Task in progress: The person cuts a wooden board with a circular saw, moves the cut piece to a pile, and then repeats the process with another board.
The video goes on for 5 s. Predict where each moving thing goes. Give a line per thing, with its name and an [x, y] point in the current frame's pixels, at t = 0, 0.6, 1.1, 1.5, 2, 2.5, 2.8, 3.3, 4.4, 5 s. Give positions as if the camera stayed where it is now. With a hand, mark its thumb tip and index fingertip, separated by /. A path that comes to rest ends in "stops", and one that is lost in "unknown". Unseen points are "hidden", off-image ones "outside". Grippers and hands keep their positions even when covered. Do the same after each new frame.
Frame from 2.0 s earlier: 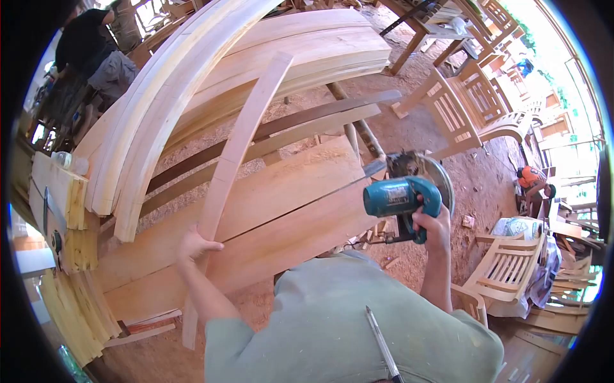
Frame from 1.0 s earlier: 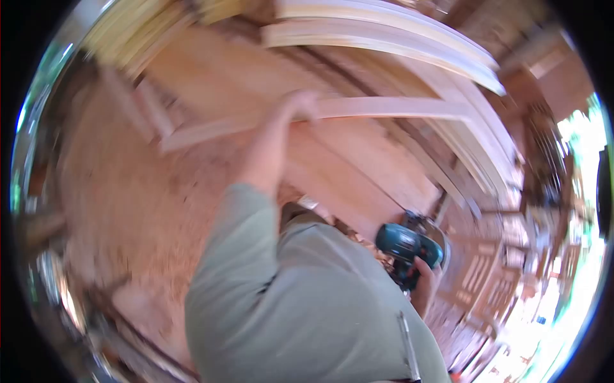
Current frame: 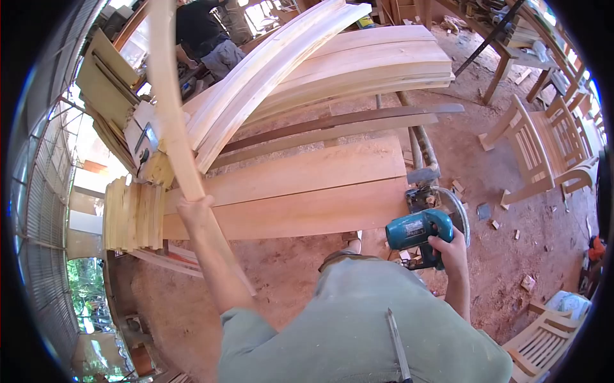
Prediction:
teal circular saw: [425, 228] [461, 278] [466, 297] [464, 292] [438, 233] [415, 223] [413, 226] [412, 226] [411, 222] [410, 220]
curved wooden board with reddish edge: [187, 172] [211, 226] [295, 214] [315, 203] [323, 210] stops
left hand: [212, 199]/[204, 191] [192, 207]/[183, 203] [240, 195]/[239, 195] [265, 197]/[255, 208] [282, 193]/[270, 196] [284, 195]/[281, 196] [283, 194]/[281, 199] [284, 195]/[282, 201] stops
right hand: [432, 239]/[435, 229] [466, 271]/[468, 271] [476, 294]/[475, 295] [468, 295]/[471, 291] [440, 261]/[448, 246] [412, 248]/[418, 237] [411, 248]/[418, 240] [413, 248]/[418, 243] [412, 243]/[417, 238] unknown

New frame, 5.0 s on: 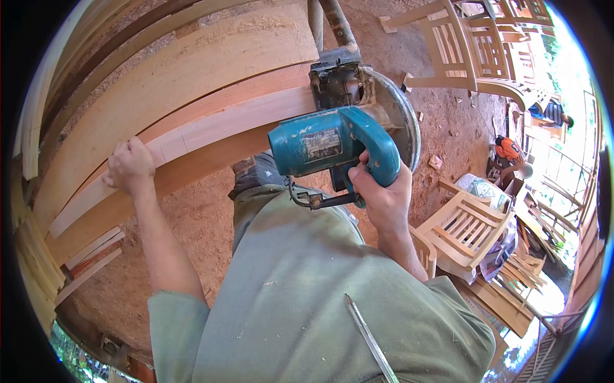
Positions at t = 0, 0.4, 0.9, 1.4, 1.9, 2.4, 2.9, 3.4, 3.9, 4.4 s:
teal circular saw: [346, 135] [344, 133] [342, 133] [342, 130] [342, 128] [342, 129] [341, 124] [342, 120] [349, 124] [376, 167]
left hand: [130, 141]/[133, 149] [130, 140]/[131, 149] [130, 140]/[131, 148] [131, 140]/[133, 148] [130, 140]/[133, 148] [129, 139]/[132, 142] [132, 142]/[134, 150] [134, 140]/[136, 149] [135, 147]/[136, 154] [119, 146]/[114, 147]

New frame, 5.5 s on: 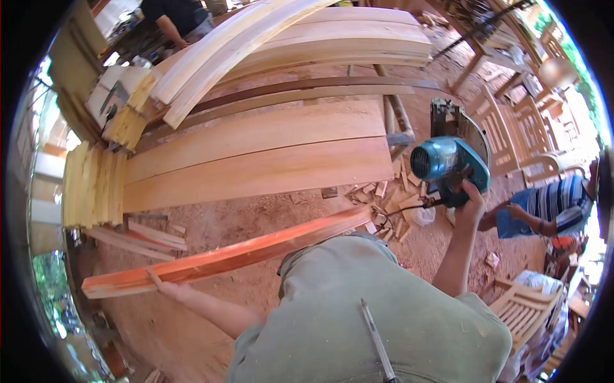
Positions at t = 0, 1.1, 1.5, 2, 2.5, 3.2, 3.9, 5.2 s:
teal circular saw: [453, 155] [339, 106] stops
curved wooden board with reddish edge: [225, 259] [193, 331] [182, 297] [126, 265] [126, 256] [108, 265] [99, 267] [94, 241]
yellowish wooden board: hidden hidden hidden [119, 237] [119, 237] [119, 237] [113, 226] [104, 239]
left hand: [148, 272]/[150, 269] [212, 334]/[206, 340] [199, 309]/[193, 310] [144, 280]/[137, 278] [164, 325]/[170, 327] [97, 269]/[96, 262] [95, 267]/[93, 263] [91, 246]/[90, 241]
right hand: [463, 182]/[468, 170] [383, 161]/[388, 153] [222, 230]/[226, 223] [106, 275]/[101, 264] [120, 255]/[116, 248] [109, 269]/[106, 260] [94, 232]/[98, 222] [89, 248]/[88, 238]

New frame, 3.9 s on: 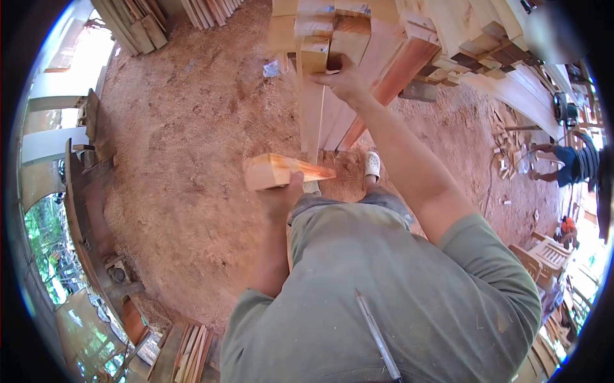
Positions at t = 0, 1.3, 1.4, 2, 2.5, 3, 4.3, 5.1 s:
curved wooden board with reddish edge: [286, 172] [290, 101] [295, 97] [306, 89] [303, 99] [297, 98] hidden hidden
pale curved wooden board: hidden hidden hidden hidden hidden hidden [541, 44] [554, 82]
yellowish wooden board: [313, 84] [340, 100] [333, 99] [323, 90] [319, 98] [319, 98] hidden hidden
left hand: [298, 172]/[281, 161] [311, 109]/[304, 94] [312, 105]/[306, 92] [316, 72]/[310, 66] [322, 87]/[312, 83] [315, 131]/[293, 119] [530, 46]/[519, 45] [534, 129]/[527, 125]
right hand: [310, 76]/[325, 58] [331, 109]/[332, 81] [326, 106]/[327, 80] [329, 93]/[340, 70] [414, 245]/[412, 247] [431, 234]/[428, 235] [521, 204]/[519, 203] [552, 87]/[544, 84]

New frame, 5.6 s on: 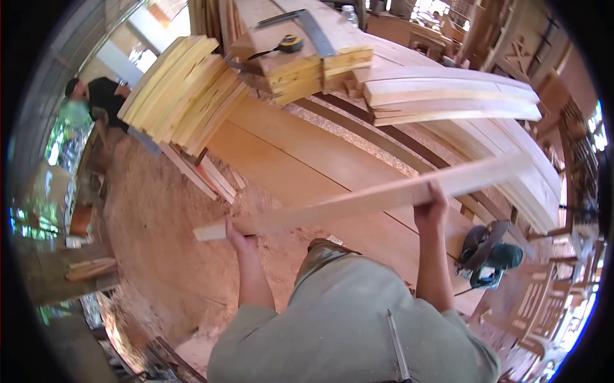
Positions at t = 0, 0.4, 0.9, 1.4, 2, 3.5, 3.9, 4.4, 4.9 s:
teal circular saw: [489, 255] [489, 255] [489, 255] [489, 255] [506, 304] [483, 332] stops
pale curved wooden board: [360, 203] [378, 221] [389, 260] [406, 269] [424, 260] stops
left hand: [224, 218]/[230, 214] [252, 149]/[253, 152] [359, 188]/[362, 176] [383, 271]/[397, 251] [401, 259]/[414, 239] [426, 238]/[413, 235] stops
right hand: [438, 183]/[435, 174] [491, 271]/[483, 250] [417, 286]/[413, 276] [471, 301]/[468, 294] [501, 322]/[504, 311] [470, 347]/[474, 343] stops

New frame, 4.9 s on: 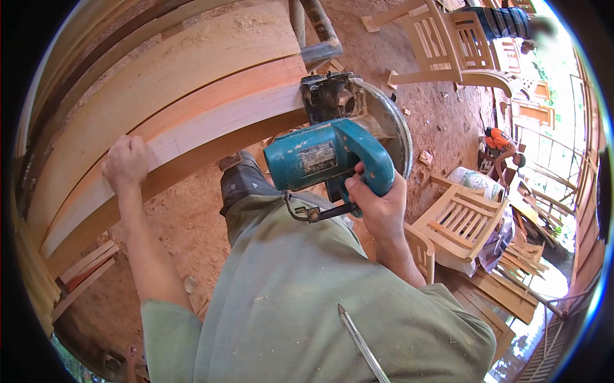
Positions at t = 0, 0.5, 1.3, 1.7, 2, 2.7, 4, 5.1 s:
teal circular saw: [339, 146] [338, 144] [339, 141] [338, 140] [336, 138] [337, 139] [335, 133] [332, 133]

